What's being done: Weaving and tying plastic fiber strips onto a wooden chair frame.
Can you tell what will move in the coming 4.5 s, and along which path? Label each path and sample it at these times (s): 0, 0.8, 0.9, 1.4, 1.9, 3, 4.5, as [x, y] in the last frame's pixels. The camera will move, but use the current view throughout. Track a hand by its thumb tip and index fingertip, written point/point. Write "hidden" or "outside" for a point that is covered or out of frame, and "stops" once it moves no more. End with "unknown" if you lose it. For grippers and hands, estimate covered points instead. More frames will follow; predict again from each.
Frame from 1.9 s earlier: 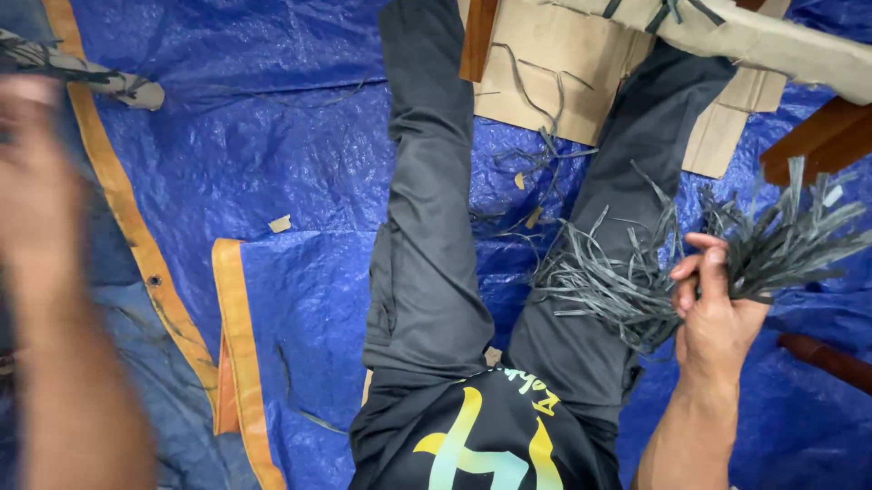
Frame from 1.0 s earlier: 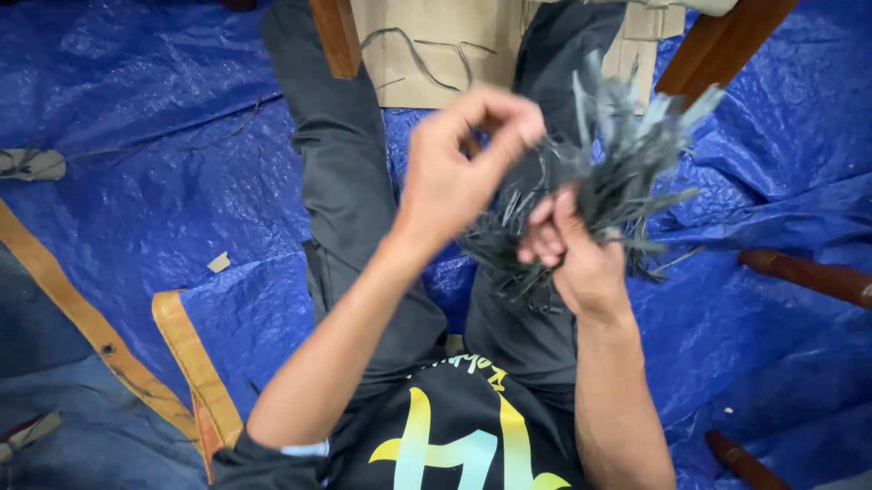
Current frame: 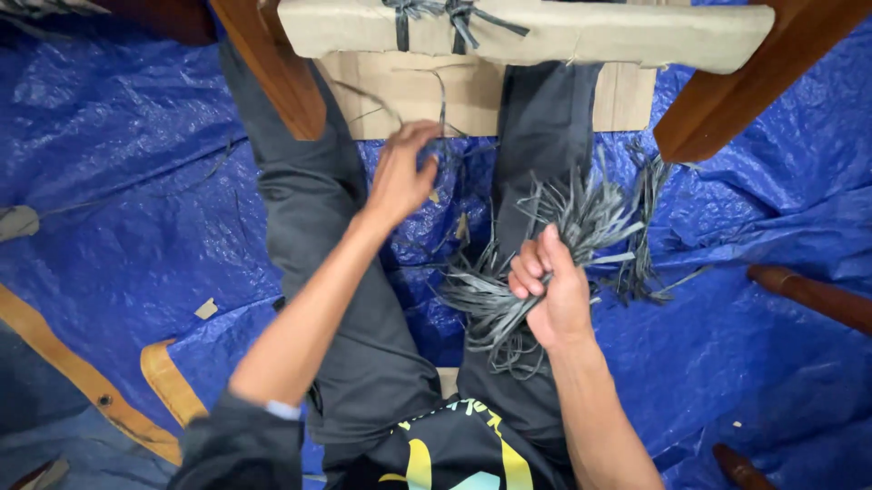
large bundle of grey plastic strips: [545, 265] [562, 263] [560, 262] [555, 259] [553, 267] [621, 301] [573, 239]
left hand: [433, 161]/[441, 132] [458, 184]/[469, 171] [455, 176]/[462, 163] [469, 236]/[492, 232] [506, 297]/[503, 270] [349, 272]/[380, 207] [461, 130]/[450, 109]
right hand: [551, 229]/[543, 258] [580, 231]/[560, 247] [579, 230]/[559, 245] [574, 221]/[556, 236] [570, 225]/[554, 240] [641, 286]/[601, 285] [598, 208]/[575, 238]

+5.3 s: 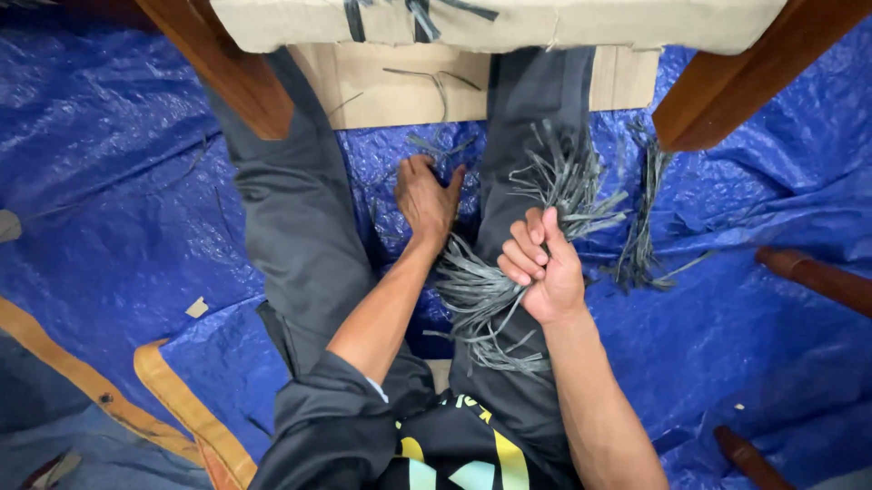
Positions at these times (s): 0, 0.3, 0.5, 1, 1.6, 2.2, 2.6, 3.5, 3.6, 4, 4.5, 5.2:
large bundle of grey plastic strips: [529, 252] [526, 256] [529, 255] [517, 265] [552, 255] [590, 268] [587, 268] [586, 288] [588, 287] [622, 312] [542, 359] [612, 416]
small tangle of grey plastic strips: [439, 148] [437, 145] [439, 146] [443, 206] [496, 273] hidden hidden hidden hidden hidden hidden hidden
left hand: [461, 171]/[431, 165] [450, 168]/[435, 158] [440, 163]/[435, 161] [449, 213]/[444, 215] [484, 271]/[482, 259] [453, 186]/[462, 152] [460, 186]/[468, 153] [420, 214]/[394, 200] [419, 214]/[393, 199] [382, 265]/[383, 227] [461, 443]/[476, 403] [421, 366]/[423, 351]
right hand: [554, 212]/[543, 243] [549, 212]/[537, 246] [551, 212]/[538, 244] [517, 228]/[492, 227] [558, 231]/[548, 238] [630, 231]/[608, 248] [601, 225]/[588, 253] [655, 259]/[616, 267] [639, 256]/[614, 267] [658, 285]/[625, 277] [522, 327]/[504, 308] [824, 419]/[749, 452]

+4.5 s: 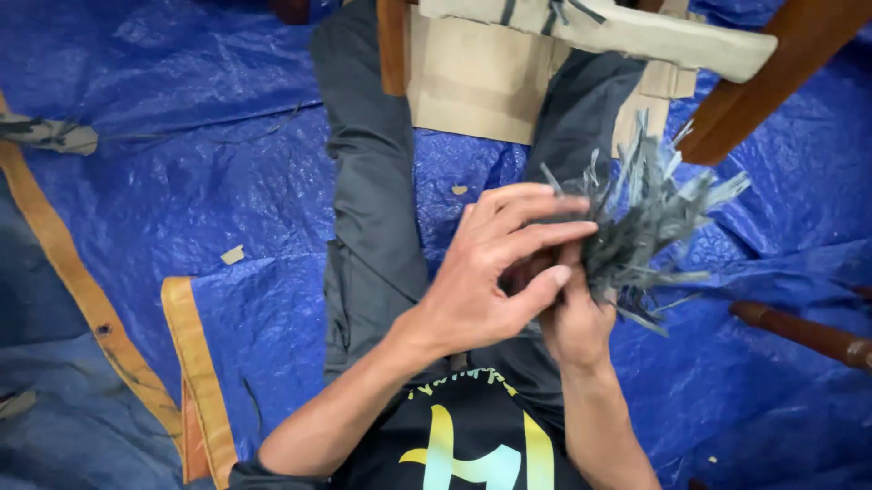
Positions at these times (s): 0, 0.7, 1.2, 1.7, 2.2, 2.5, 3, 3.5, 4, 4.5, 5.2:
large bundle of grey plastic strips: [613, 245] [633, 308] [698, 303] [730, 306] [853, 347] [802, 300] [619, 275] [640, 274] [784, 273] outside [657, 241]
small bundle of grey plastic strips: [654, 230] [654, 230] [654, 230] [654, 230] [654, 230] [665, 233] [685, 237] [733, 271] [754, 267] stops
left hand: [560, 278]/[580, 239] [477, 299]/[480, 286] [454, 242]/[452, 231] [577, 366]/[586, 322] [573, 342]/[573, 266] [617, 392]/[605, 339] [558, 306]/[555, 289] [573, 299]/[570, 286] [701, 290]/[692, 277] [830, 310]/[800, 296] [566, 252]/[573, 245]
right hand: [583, 249]/[566, 239] [819, 272]/[766, 321] [863, 291]/[816, 331] [833, 278]/[767, 327] [831, 343]/[789, 367] [697, 289]/[672, 314] [688, 222]/[663, 224] [716, 275]/[734, 274] [704, 334]/[650, 271] [762, 350]/[730, 303] [621, 263]/[631, 263]

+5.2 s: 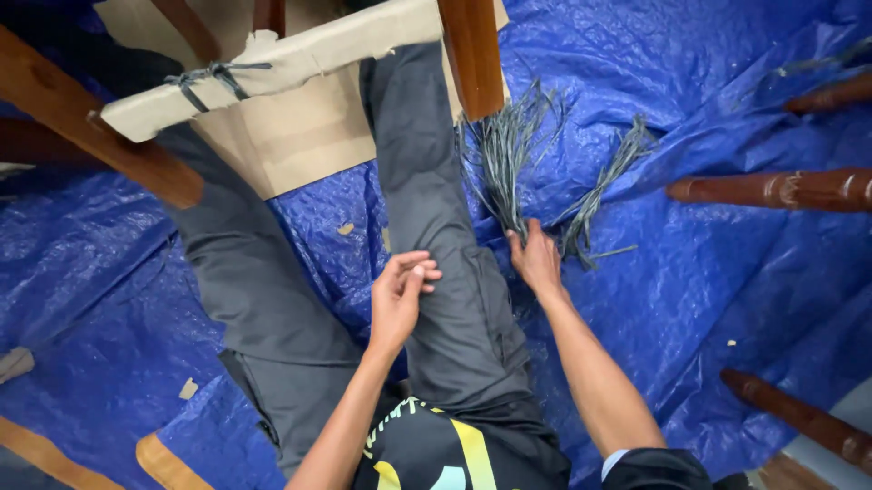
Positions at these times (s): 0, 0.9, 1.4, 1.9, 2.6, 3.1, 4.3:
large bundle of grey plastic strips: [510, 204] [393, 422] stops
left hand: [420, 268]/[427, 255] [401, 300]/[402, 288] [384, 315]/[391, 297] [398, 292]/[393, 272] [393, 282]/[381, 261] [366, 280]/[362, 262] outside
right hand: [512, 231]/[525, 223] [526, 315]/[524, 304] [559, 331]/[551, 316] [520, 261]/[509, 267] [463, 174]/[465, 160] [452, 169]/[453, 159] [393, 140]/[381, 153]

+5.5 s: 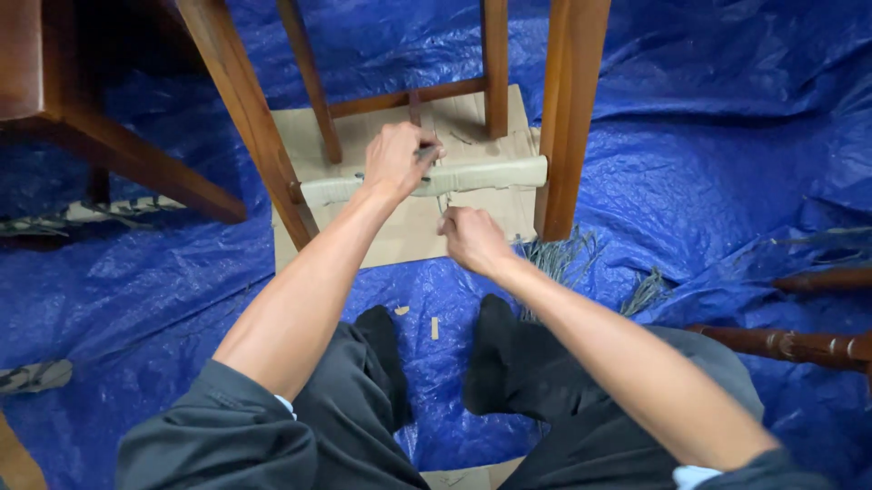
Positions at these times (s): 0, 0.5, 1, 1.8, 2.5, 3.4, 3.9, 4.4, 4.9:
grey plastic tying strip: [441, 191] [439, 168] [440, 161] [438, 185] [436, 176] [438, 160] [433, 161] stops
left hand: [442, 154]/[434, 148] [432, 162]/[437, 162] [445, 170]/[442, 159] [446, 160]/[439, 147] [440, 142]/[433, 145] [436, 161]/[438, 164] [427, 155]/[430, 154] [419, 145]/[419, 143] [414, 146]/[409, 145]
right hand: [447, 219]/[439, 226] [449, 151]/[448, 169] [443, 125]/[445, 142] [447, 209]/[452, 194] [432, 203]/[425, 212] [449, 156]/[453, 162] [446, 163]/[436, 153] [436, 168]/[430, 160] [435, 156]/[437, 165]

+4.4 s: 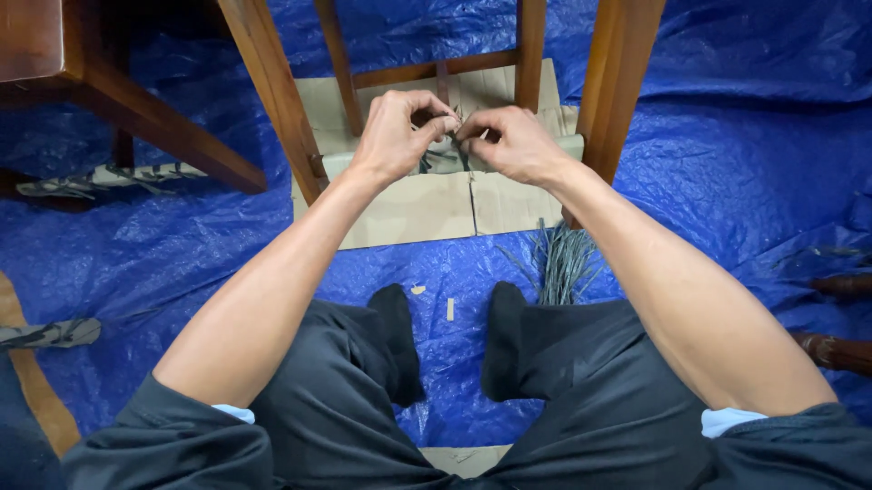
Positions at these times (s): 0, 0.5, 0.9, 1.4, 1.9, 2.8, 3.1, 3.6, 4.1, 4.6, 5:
grey plastic tying strip: [461, 143] [463, 144] [455, 132] [467, 147] [463, 157] [462, 150] [464, 153] [467, 160] [466, 156] [470, 156] [473, 157]
left hand: [452, 121]/[451, 119] [447, 124]/[441, 122] [450, 118]/[441, 117] [450, 146]/[445, 155] [455, 152]/[453, 129] [454, 150]/[445, 142] [459, 155]/[459, 140] [451, 192]/[449, 190] [454, 182]/[454, 186] [464, 152]/[466, 144] [464, 153]/[464, 147]
right hand: [468, 147]/[462, 139] [467, 134]/[468, 145] [451, 149]/[456, 142] [467, 130]/[470, 147] [470, 149]/[472, 142] [473, 139]/[481, 127] [474, 140]/[479, 129] [479, 122]/[489, 115] [466, 178]/[470, 166] [472, 177]/[471, 166] [482, 156]/[484, 148]

